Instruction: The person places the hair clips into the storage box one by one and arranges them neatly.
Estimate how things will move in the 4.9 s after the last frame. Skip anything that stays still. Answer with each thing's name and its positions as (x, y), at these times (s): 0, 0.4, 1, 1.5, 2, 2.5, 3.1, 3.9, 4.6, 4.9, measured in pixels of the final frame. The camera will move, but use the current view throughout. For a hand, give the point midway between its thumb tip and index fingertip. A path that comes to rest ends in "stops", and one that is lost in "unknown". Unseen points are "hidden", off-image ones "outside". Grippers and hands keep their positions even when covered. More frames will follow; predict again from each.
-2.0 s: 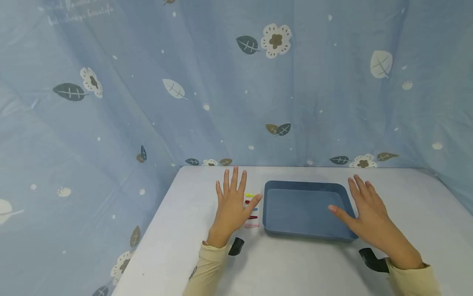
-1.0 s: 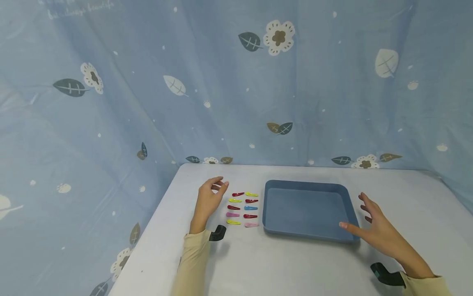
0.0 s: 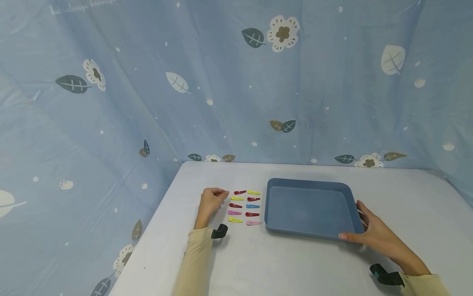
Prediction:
yellow hair clip: (237, 198) (237, 198) (237, 198) (237, 198) (237, 199) (240, 194) (255, 187) (276, 183) (291, 183) (298, 185)
left hand: (225, 194) (226, 198) (229, 200) (229, 201) (228, 200) (230, 196) (245, 187) (267, 184) (283, 185) (289, 185)

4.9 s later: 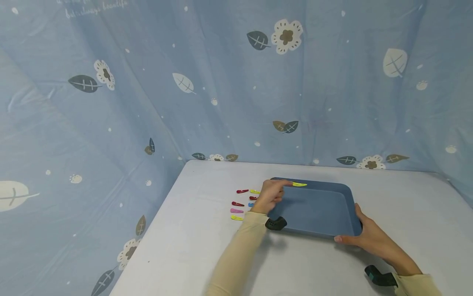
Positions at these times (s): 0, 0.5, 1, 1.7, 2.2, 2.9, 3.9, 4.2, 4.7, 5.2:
yellow hair clip: (299, 184) (309, 188) (316, 190) (321, 195) (321, 198) stops
left hand: (291, 185) (301, 188) (309, 190) (314, 195) (313, 199) (310, 198) (309, 196) (307, 187) (288, 176) (262, 172)

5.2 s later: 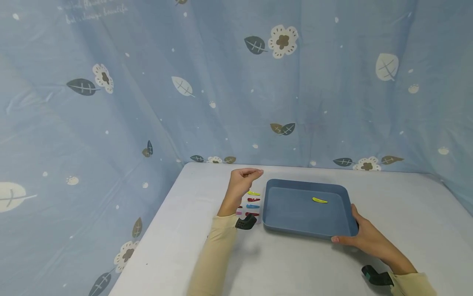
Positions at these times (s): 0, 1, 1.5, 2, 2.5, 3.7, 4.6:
left hand: (260, 173) (225, 175) (225, 181) (228, 188) (230, 191) (234, 195) (232, 191)

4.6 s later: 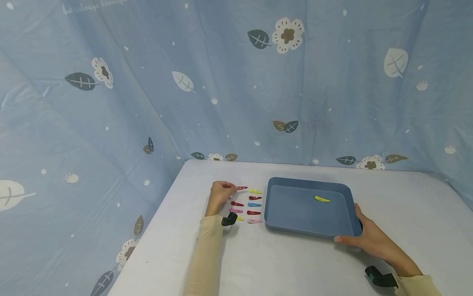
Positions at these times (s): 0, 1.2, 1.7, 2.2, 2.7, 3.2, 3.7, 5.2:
red hair clip: (241, 188) (252, 186) (262, 186) (274, 188) (287, 186) (296, 187) (304, 188) (317, 198)
left hand: (234, 189) (245, 186) (254, 187) (266, 188) (279, 186) (290, 186) (298, 187) (310, 198)

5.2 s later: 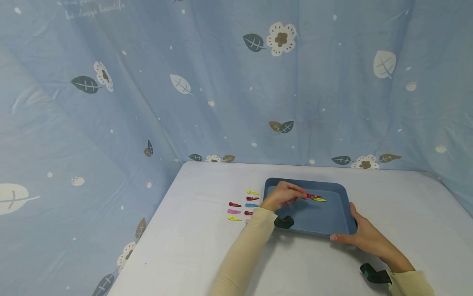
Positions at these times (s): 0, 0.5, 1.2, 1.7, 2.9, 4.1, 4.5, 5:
red hair clip: (313, 197) (315, 199) (317, 202) stops
left hand: (306, 196) (309, 198) (311, 201) (311, 202) (313, 204) (312, 205) (312, 205) (308, 196)

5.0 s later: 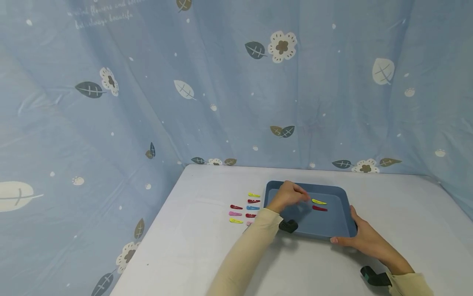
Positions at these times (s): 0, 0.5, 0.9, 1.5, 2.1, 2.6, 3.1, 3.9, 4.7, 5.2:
left hand: (309, 199) (290, 184) (269, 179) (245, 179) (242, 183) (243, 187) (242, 193) (244, 199) (247, 203) (245, 199)

